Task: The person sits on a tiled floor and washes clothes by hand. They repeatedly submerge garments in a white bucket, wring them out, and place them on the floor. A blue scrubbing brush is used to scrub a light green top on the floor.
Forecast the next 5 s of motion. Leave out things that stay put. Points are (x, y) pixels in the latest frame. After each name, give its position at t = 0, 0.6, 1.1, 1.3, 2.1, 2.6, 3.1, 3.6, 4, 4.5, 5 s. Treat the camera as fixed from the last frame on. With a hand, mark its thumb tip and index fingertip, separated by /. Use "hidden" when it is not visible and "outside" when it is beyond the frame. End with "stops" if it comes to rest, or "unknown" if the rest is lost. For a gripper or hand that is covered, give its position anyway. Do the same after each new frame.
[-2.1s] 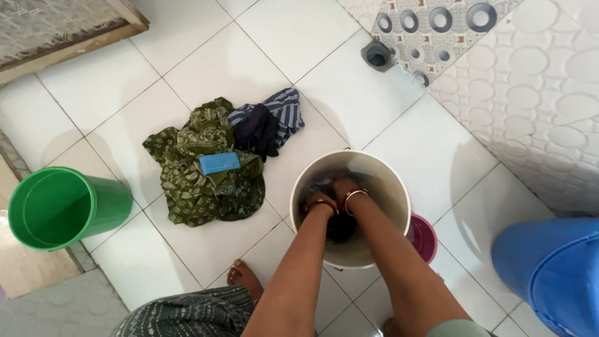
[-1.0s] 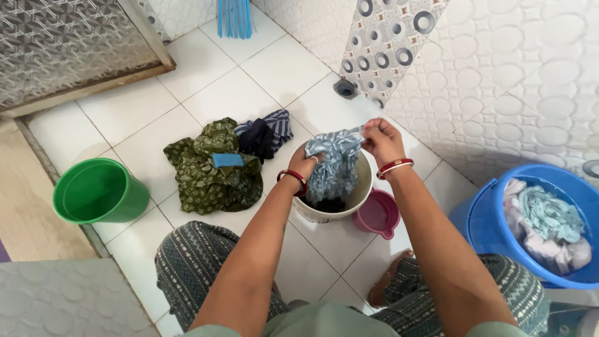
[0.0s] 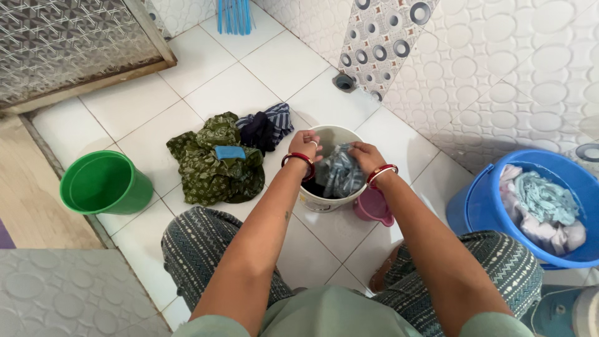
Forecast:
light blue patterned cloth: (339, 172) (336, 154) (336, 164) (333, 160) (337, 151) (331, 162) (337, 130) (338, 142) (337, 158) (339, 152) (345, 149)
left hand: (316, 145)/(314, 134) (316, 148)/(314, 141) (326, 153)/(326, 130) (337, 153)/(332, 132) (300, 131)/(291, 138) (345, 131)/(340, 129) (351, 160)/(329, 122) (326, 136)/(331, 122) (332, 131)/(337, 123) (334, 126)/(319, 125) (321, 155)/(348, 128)
right hand: (349, 150)/(344, 149) (357, 157)/(360, 140) (345, 139)/(336, 131) (351, 129)/(339, 127) (394, 138)/(391, 131) (346, 141)/(344, 129) (354, 117)/(347, 107) (374, 145)/(369, 138) (350, 129)/(333, 128) (340, 152)/(326, 161) (340, 161)/(337, 162)

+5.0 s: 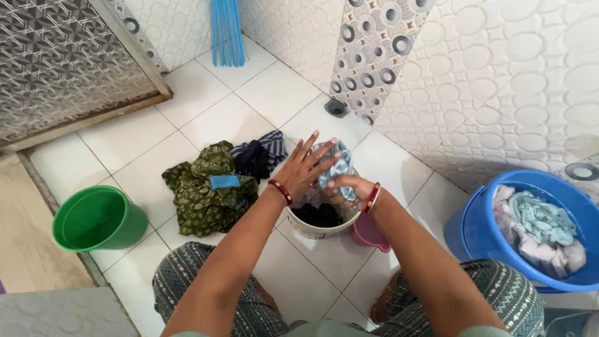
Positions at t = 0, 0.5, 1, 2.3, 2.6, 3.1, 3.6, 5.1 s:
light blue patterned cloth: (339, 170) (327, 178) (331, 173) (258, 143) (259, 159) stops
black cloth: (317, 215) (317, 215) (317, 215) (317, 215) (317, 215) (326, 216) (325, 218) (339, 155)
left hand: (315, 179)/(339, 152) (319, 171)/(327, 165) (324, 180)/(325, 168) (281, 153)/(262, 140) (314, 171)/(315, 163) (317, 206)/(315, 204) (317, 199)/(317, 195) (341, 191)/(323, 148)
right hand: (333, 184)/(330, 185) (326, 197)/(333, 184) (339, 168)/(335, 161) (297, 167)/(293, 153) (318, 176)/(318, 171) (327, 211)/(326, 202) (322, 219)/(326, 214) (350, 144)/(354, 136)

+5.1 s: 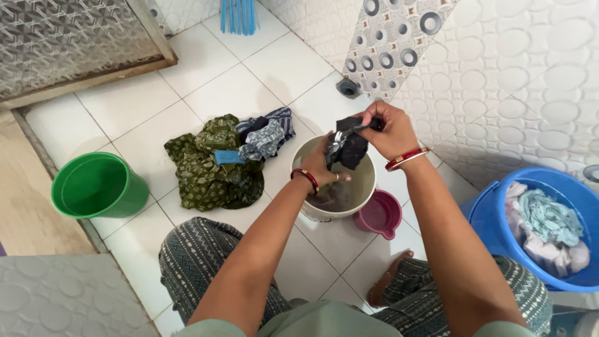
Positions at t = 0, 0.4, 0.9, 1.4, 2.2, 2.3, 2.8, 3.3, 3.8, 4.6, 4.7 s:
black cloth: (350, 142) (349, 151) (343, 157) (354, 156) (339, 167) (340, 167) (342, 161) (346, 156) (311, 138) (295, 158) (295, 158)
left hand: (346, 179)/(330, 133) (327, 139)/(331, 135) (330, 134)/(335, 130) (328, 155)/(343, 128) (326, 172)/(332, 159) (332, 176)/(334, 164) (353, 178)/(352, 180) (359, 177)/(346, 178) (311, 145)/(305, 151) (317, 188)/(318, 186) (317, 196)/(316, 196)
right hand: (361, 131)/(366, 124) (382, 150)/(379, 130) (348, 157)/(356, 136) (353, 166)/(343, 167) (353, 175)/(353, 171) (355, 167)/(349, 164) (346, 149)/(342, 146) (345, 149)/(347, 142) (324, 154)/(331, 125) (329, 182)/(326, 177) (322, 179)/(320, 175)

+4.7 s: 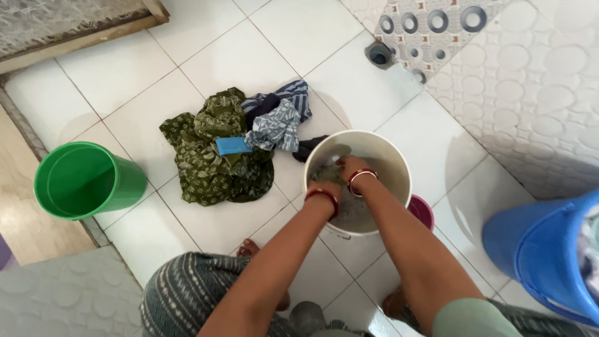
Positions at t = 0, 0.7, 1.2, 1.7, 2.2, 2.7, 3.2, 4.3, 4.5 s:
pink cloth: hidden (338, 173) (341, 177) (344, 181) (374, 151) (368, 159) (382, 180) (369, 162) (365, 143)
left hand: (333, 195)/(332, 192) (335, 204)/(333, 199) (332, 205)/(332, 201) (329, 156)/(331, 161) (368, 173)/(359, 162) (362, 153)/(364, 141) (368, 206)/(407, 203) (369, 189)/(366, 162) (381, 183)/(354, 154)
right hand: (340, 169)/(338, 163) (342, 182)/(334, 171) (335, 194)/(333, 185) (346, 174)/(344, 165) (406, 150)/(398, 142) (367, 204)/(384, 153) (363, 220)/(361, 219) (387, 177)/(382, 167) (387, 173)/(398, 137)

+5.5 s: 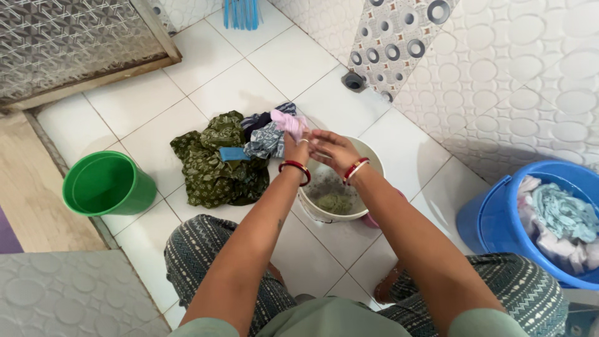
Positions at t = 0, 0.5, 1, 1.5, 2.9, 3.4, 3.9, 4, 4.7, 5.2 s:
pink cloth: (290, 124) (297, 142) stops
pale green cloth: (332, 201) (332, 201) (330, 198) hidden (332, 168) (347, 141) (363, 140) (359, 148) (340, 172) (338, 165)
left hand: (306, 132)/(288, 131) (322, 156)/(323, 153) (323, 176)/(322, 173) (330, 200)/(324, 201) (318, 171)/(320, 157) (324, 139)/(331, 144) (345, 151)/(350, 117) (326, 170)/(356, 146) (328, 170)/(334, 160) (331, 174)/(331, 158)
right hand: (316, 142)/(313, 133) (324, 158)/(320, 156) (324, 195)/(324, 190) (321, 205)/(324, 200) (339, 170)/(343, 165) (363, 143)/(361, 133) (352, 152)/(344, 140) (353, 162)/(346, 149) (350, 186)/(354, 176) (347, 164)/(337, 150)

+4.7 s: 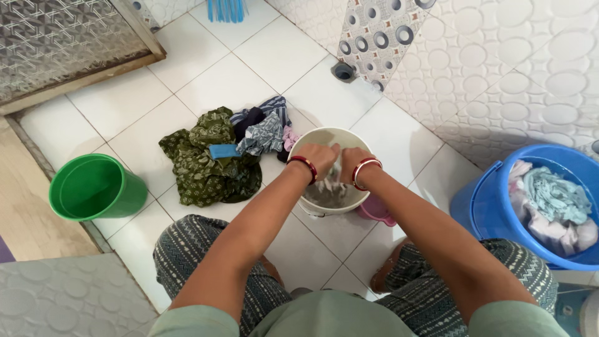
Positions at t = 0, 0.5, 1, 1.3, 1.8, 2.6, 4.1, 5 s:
pale green cloth: (335, 164) (334, 156) (284, 121) (297, 114) stops
blue scrubbing brush: (224, 151) (224, 151) (224, 151) (224, 151) (239, 145) (256, 143) stops
light green patterned top: (213, 129) (213, 129) (213, 129) (213, 129) (213, 129) (233, 132) (353, 53) (382, 137)
left hand: (323, 161)/(329, 152) (327, 166)/(326, 150) (288, 145)/(280, 121) (274, 159)/(266, 147) (235, 152)/(232, 154) (230, 140)/(214, 136) (329, 90)/(320, 78) (276, 125)/(271, 119)
right hand: (346, 177)/(350, 167) (342, 156)/(332, 142) (293, 141)/(285, 118) (278, 160)/(273, 153) (262, 164)/(259, 158) (260, 160)/(263, 148) (378, 49)/(374, 44) (286, 135)/(282, 125)

